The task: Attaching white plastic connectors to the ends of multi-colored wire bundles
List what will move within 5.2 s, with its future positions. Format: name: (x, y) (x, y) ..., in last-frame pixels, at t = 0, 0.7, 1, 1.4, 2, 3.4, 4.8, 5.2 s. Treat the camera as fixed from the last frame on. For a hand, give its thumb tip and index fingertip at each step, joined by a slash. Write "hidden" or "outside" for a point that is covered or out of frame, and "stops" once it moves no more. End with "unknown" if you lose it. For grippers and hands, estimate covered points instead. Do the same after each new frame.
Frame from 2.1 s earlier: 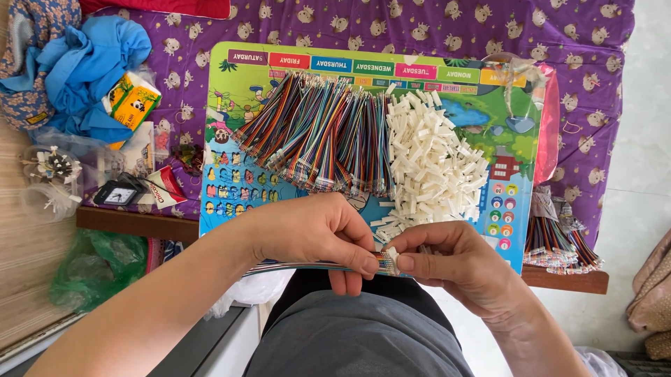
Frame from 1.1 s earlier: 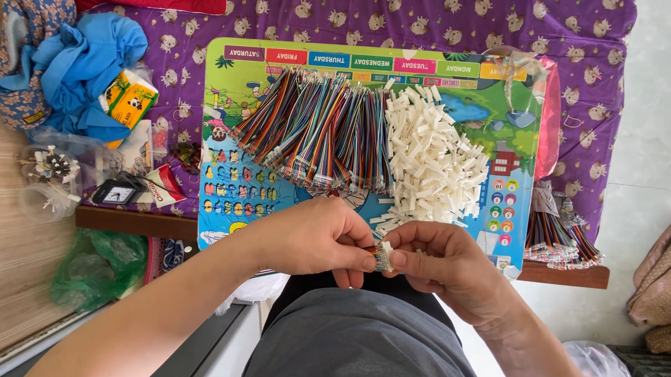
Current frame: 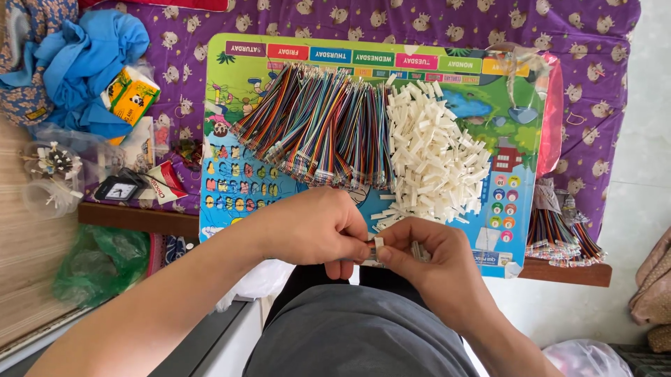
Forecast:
multi-colored wire bundle: (367, 251) (310, 209) (279, 222) stops
multi-colored wire bundle: hidden hidden (315, 126) (316, 112) (339, 121) (355, 232) (383, 211) (369, 208)
white plastic connector: (379, 247) (332, 207) stops
left hand: (365, 255)/(350, 273) (324, 212)/(322, 214) (316, 165)/(285, 157) (306, 142)/(293, 144) (335, 150)/(326, 154) (381, 185)/(392, 183) (393, 221)/(402, 225) (381, 213)/(389, 220)
right hand: (379, 250)/(380, 251) (382, 218)/(376, 222) (385, 207)/(375, 214) (358, 201)/(348, 206) (341, 137)/(317, 164) (405, 228)/(385, 215) (406, 197)/(387, 209) (417, 208)/(389, 177)

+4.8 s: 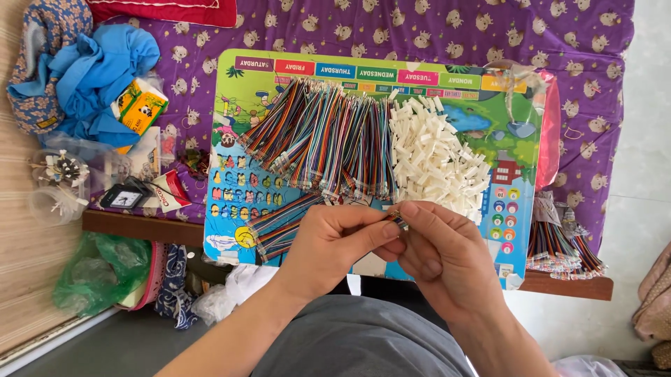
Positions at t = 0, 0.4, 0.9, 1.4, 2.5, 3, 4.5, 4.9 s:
multi-colored wire bundle: (386, 220) (372, 217) (345, 249) (351, 262) (375, 275) (358, 255) (314, 271) (315, 270)
white plastic connector: hidden (410, 240) (407, 235) (403, 232) (392, 264) (393, 253) (396, 261) (395, 260)
left hand: (395, 230)/(404, 234) (384, 222)/(391, 229) (378, 243)/(382, 252) (390, 276)/(389, 289) (387, 285)/(396, 288) (387, 265)/(388, 273) (381, 276)/(372, 286) (380, 275)/(369, 286)
right hand: (408, 207)/(389, 218) (418, 218)/(391, 188) (411, 220)/(397, 204) (407, 235)/(394, 213) (391, 258)/(376, 234) (399, 260)/(387, 243) (403, 267)/(391, 256) (403, 266)/(393, 253)

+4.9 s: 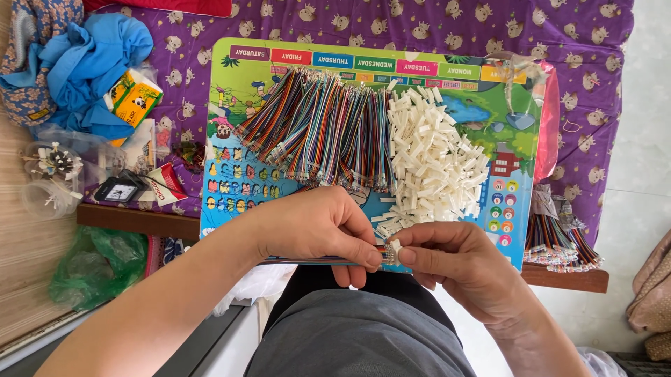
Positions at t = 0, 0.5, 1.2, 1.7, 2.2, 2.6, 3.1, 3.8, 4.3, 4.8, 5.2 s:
multi-colored wire bundle: (315, 261) (316, 260) (316, 266) (374, 238) (370, 237) (361, 231) (372, 233) (375, 227) (379, 224) (365, 230) (273, 231)
white plastic connector: (395, 251) (394, 251) (390, 250) (390, 240) (386, 239) (389, 226) (383, 233) (401, 232) (398, 233) (379, 233) (333, 214)
left hand: (381, 266)/(370, 277) (382, 265)/(370, 273) (380, 267)/(365, 276) (373, 251)/(358, 270) (381, 250)/(364, 267) (373, 236)/(344, 243) (384, 246)/(366, 264) (373, 219)/(366, 230) (373, 219)/(366, 227) (360, 223)/(356, 232) (327, 184)/(316, 199)
right hand: (404, 257)/(393, 245) (400, 256)/(392, 246) (397, 253)/(388, 242) (393, 243)/(387, 237) (388, 243)/(384, 240) (391, 230)/(386, 226) (387, 237)/(384, 236) (404, 232)/(399, 224) (401, 233)/(397, 229) (383, 231)/(375, 226) (388, 214)/(378, 216)

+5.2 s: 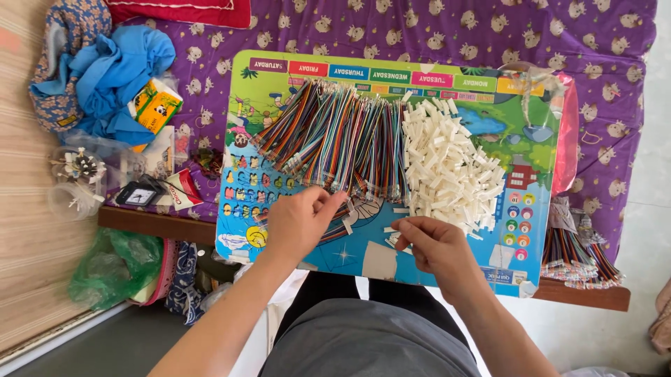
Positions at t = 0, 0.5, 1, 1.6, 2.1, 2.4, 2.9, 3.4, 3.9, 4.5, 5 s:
multi-colored wire bundle: (344, 147) (361, 165) (376, 175) (379, 189) (379, 263) (366, 278) (370, 278) (371, 281) (372, 281) (355, 267) (352, 285)
white plastic connector: hidden hidden hidden hidden hidden hidden hidden hidden hidden (428, 237) (403, 259)
left hand: (342, 195)/(331, 209) (385, 227)/(379, 226) (393, 216)/(402, 201) (396, 212)/(404, 218) (419, 220)/(432, 211) (427, 241)/(416, 260) (416, 246)/(419, 253) (418, 249)/(423, 253) (413, 247)/(422, 254) (397, 237)/(403, 243) (406, 280)/(406, 289)
right hand: (403, 226)/(393, 227) (387, 219)/(376, 224) (393, 235)/(386, 252) (380, 253)/(393, 275) (440, 226)/(415, 224) (432, 218)/(416, 230) (430, 215)/(457, 278) (427, 221)/(411, 236) (423, 217)/(428, 254) (432, 247)/(413, 207) (410, 273)/(395, 258)

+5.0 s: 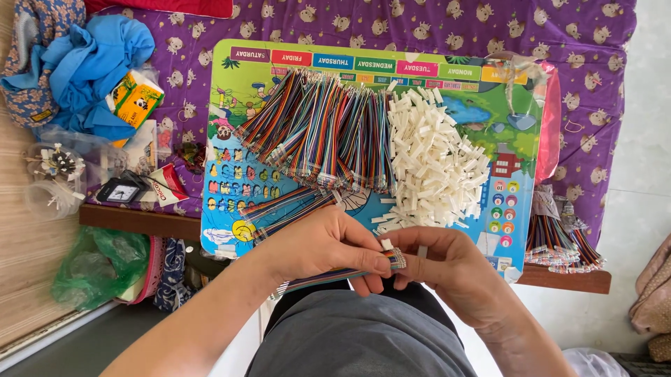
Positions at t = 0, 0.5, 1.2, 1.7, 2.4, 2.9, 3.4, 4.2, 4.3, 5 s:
multi-colored wire bundle: (335, 274) (330, 268) (325, 262) (335, 250) (383, 251) (378, 235) (370, 251) (276, 220) stops
multi-colored wire bundle: hidden hidden hidden hidden hidden hidden hidden (326, 130) (326, 130) (376, 161)
white plastic connector: (388, 247) (400, 256) (397, 256) (399, 253) (388, 254) (393, 241) (382, 250) (334, 215) (334, 215) hidden
left hand: (389, 267)/(390, 276) (383, 269)/(377, 281) (385, 270)/(370, 279) (385, 266)/(367, 270) (372, 259)/(360, 279) (382, 247)/(362, 266) (367, 251)/(364, 265) (340, 183)/(308, 172) (330, 169)/(313, 164) (380, 181)/(388, 185)
right hand: (394, 261)/(380, 247) (409, 266)/(391, 250) (405, 261)/(389, 249) (401, 261)/(391, 252) (387, 259)/(381, 254) (394, 247)/(391, 238) (381, 255)/(377, 250) (377, 224)/(365, 231) (376, 224)/(365, 235) (394, 191)/(371, 217)

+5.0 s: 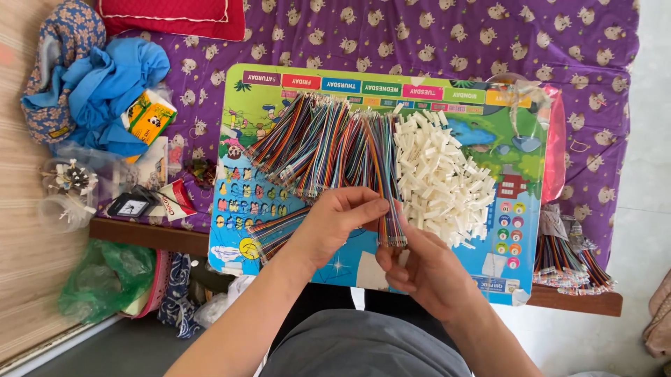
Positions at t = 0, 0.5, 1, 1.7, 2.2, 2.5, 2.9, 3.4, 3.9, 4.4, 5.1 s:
multi-colored wire bundle: (384, 183) (385, 196) (384, 277) (366, 288) (365, 291) (362, 292) (365, 292) (362, 296) (346, 274) (339, 297) (330, 290)
white plastic connector: hidden hidden hidden hidden hidden hidden hidden hidden (424, 247) (402, 269) (408, 273)
left hand: (388, 205)/(395, 209) (402, 212)/(410, 217) (426, 248)/(382, 265) (417, 253)/(418, 264) (417, 261)/(415, 273) (415, 263)/(411, 278) (412, 267)/(411, 277) (415, 264)/(403, 284) (389, 244)/(393, 256) (394, 295)/(389, 307) (393, 293)/(380, 305)
right hand: (401, 213)/(379, 239) (386, 260)/(379, 277) (445, 216)/(414, 250) (433, 220)/(457, 283) (429, 228)/(456, 290) (422, 236)/(391, 240) (426, 234)/(400, 264) (415, 235)/(392, 237) (418, 259)/(413, 208) (409, 280)/(394, 255) (417, 278)/(401, 260)

